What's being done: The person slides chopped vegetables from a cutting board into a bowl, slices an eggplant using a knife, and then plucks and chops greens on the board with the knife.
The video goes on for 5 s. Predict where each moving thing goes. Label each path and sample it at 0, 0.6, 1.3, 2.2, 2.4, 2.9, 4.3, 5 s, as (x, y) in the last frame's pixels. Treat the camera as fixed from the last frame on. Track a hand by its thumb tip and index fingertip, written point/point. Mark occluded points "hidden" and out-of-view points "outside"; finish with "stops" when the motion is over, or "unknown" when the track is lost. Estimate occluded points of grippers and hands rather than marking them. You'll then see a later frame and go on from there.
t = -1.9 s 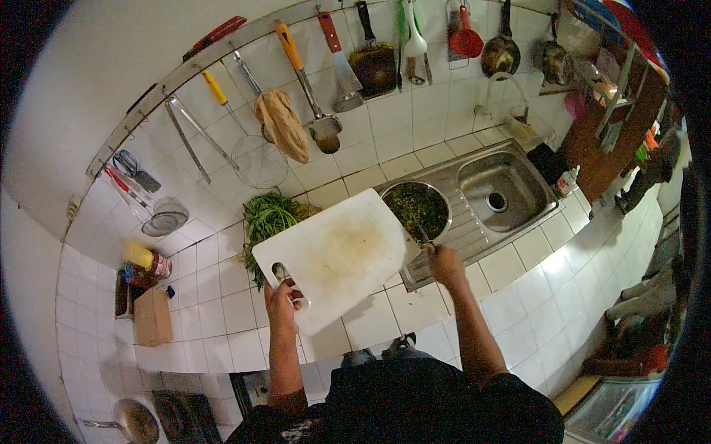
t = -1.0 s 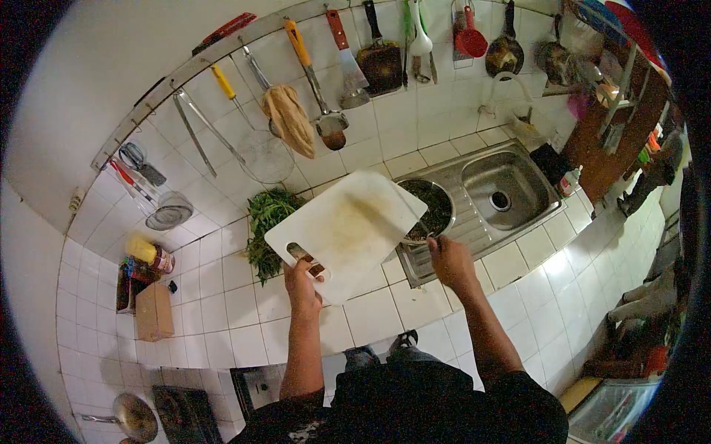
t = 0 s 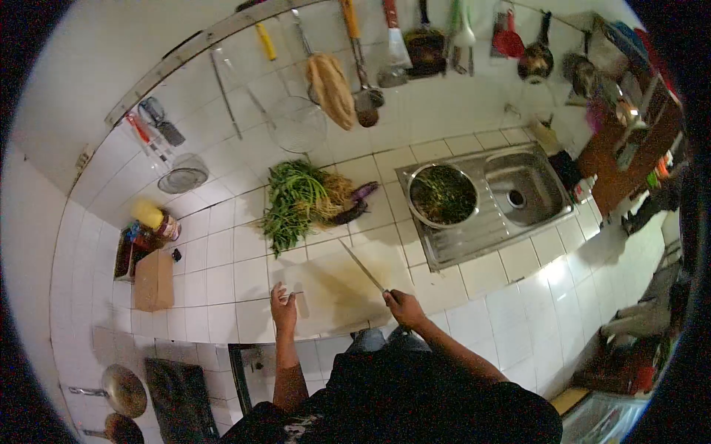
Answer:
kitchen knife with black handle: (366, 270) (363, 255) (377, 251) (351, 276) (350, 277) (348, 280) (352, 276) (345, 268)
dark purple eggplant: (351, 213) (351, 213) (354, 211) (344, 272) (344, 271) (346, 272) (341, 266) (342, 265)
left hand: (293, 295)/(283, 285) (292, 269)/(286, 260) (346, 219)/(341, 204) (338, 274)/(327, 263) (338, 271)/(325, 260) (338, 274)/(326, 262) (339, 263)/(328, 258) (339, 266)/(328, 258)
right hand: (385, 294)/(388, 300) (374, 279)/(374, 288) (382, 282)/(383, 293) (360, 301)/(369, 305) (361, 304)/(368, 308) (356, 309)/(363, 310) (362, 298)/(371, 304) (358, 290)/(366, 293)

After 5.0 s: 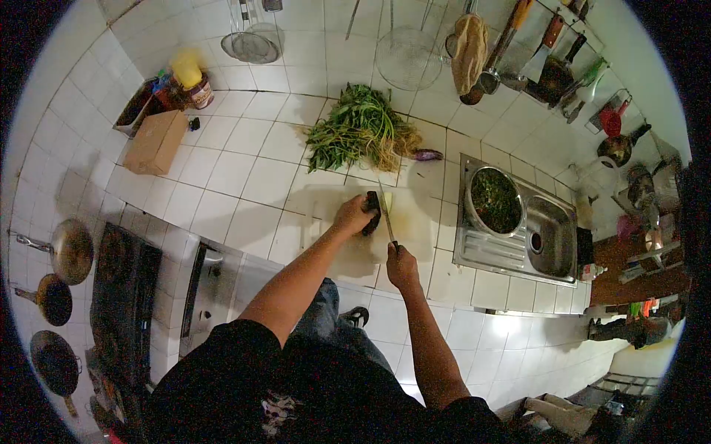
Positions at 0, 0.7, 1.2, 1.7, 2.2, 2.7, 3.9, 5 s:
right hand: (390, 246)/(393, 253) (392, 250)/(394, 259) (379, 230)/(384, 237) (374, 232)/(382, 239) (387, 249)/(389, 245) (390, 258)/(395, 267) (378, 241)/(384, 250) (386, 258)/(388, 266)

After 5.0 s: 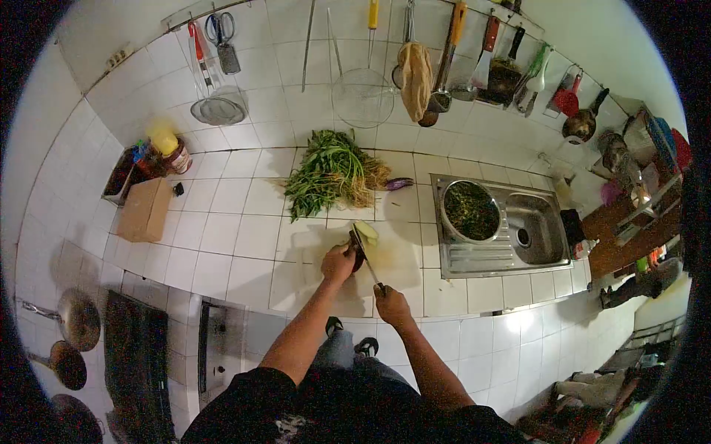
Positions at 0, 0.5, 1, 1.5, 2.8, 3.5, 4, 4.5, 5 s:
left hand: (353, 248)/(345, 245) (355, 251)/(349, 249) (356, 254)/(347, 247) (355, 256)/(350, 252) (359, 252)/(353, 247) (359, 251)/(353, 246) (359, 264)/(353, 253) (363, 266)/(356, 256) (361, 260)/(352, 253)
right hand: (375, 288)/(380, 295) (375, 291)/(383, 301) (376, 293)/(382, 304) (370, 280)/(377, 285) (369, 277)/(378, 285) (379, 284)/(385, 283) (387, 294)/(391, 299) (390, 293)/(395, 301) (379, 288)/(387, 294)

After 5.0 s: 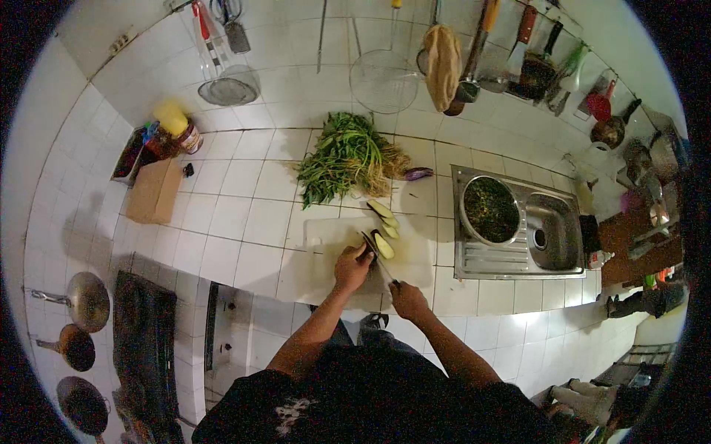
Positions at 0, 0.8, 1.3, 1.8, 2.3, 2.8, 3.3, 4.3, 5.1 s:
kitchen knife with black handle: (380, 261) (381, 258) (382, 263) (384, 275) (383, 275) (378, 270) (374, 258) (377, 271) (366, 268)
left hand: (372, 255)/(364, 246) (374, 256)/(365, 244) (369, 259)/(361, 249) (367, 265)/(363, 255) (370, 263)/(364, 256) (369, 258)/(362, 251) (370, 261)/(363, 254) (365, 258)/(358, 247) (352, 258)/(348, 248)
right hand: (388, 286)/(397, 291) (393, 282)/(401, 288) (393, 288)/(399, 298) (394, 303)/(400, 310) (392, 305)/(401, 310) (386, 297)/(395, 298) (383, 283)/(392, 285) (388, 302)/(397, 305) (374, 301)/(382, 305)

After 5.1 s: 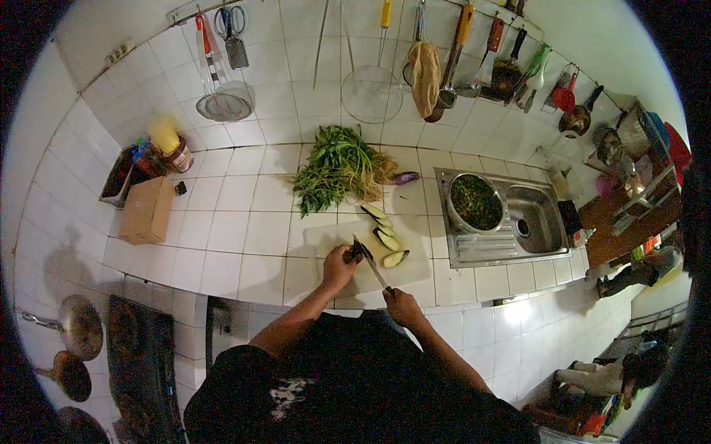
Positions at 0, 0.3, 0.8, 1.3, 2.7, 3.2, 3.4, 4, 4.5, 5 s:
right hand: (382, 293)/(389, 298) (383, 296)/(389, 302) (377, 291)/(386, 296) (372, 287)/(381, 290) (383, 293)/(387, 297) (376, 296)/(385, 299) (377, 295)/(386, 299) (373, 295)/(381, 296) (371, 282)/(380, 288) (381, 293)/(389, 296)

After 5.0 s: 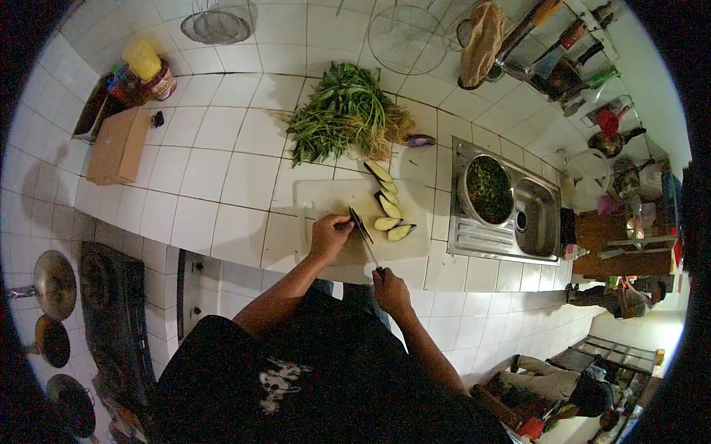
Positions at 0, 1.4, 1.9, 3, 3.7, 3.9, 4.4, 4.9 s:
kitchen knife with black handle: (364, 240) (375, 227) (374, 226) (373, 241) (367, 232) (365, 226) (362, 233) (366, 239)
dark purple eggplant: (349, 223) (361, 215) (352, 213) (358, 221) (353, 221) stops
left hand: (351, 224)/(347, 218) (364, 221)/(359, 210) (353, 223)/(349, 207) (353, 227)/(356, 217) (352, 226)/(352, 220) (352, 225)/(353, 218) stops
right hand: (373, 275)/(380, 276) (382, 257)/(386, 265) (382, 262)/(384, 262) (380, 273)/(382, 277) (376, 264)/(380, 272) (372, 258)/(376, 265) (364, 266)/(367, 273) (372, 269)/(375, 278)

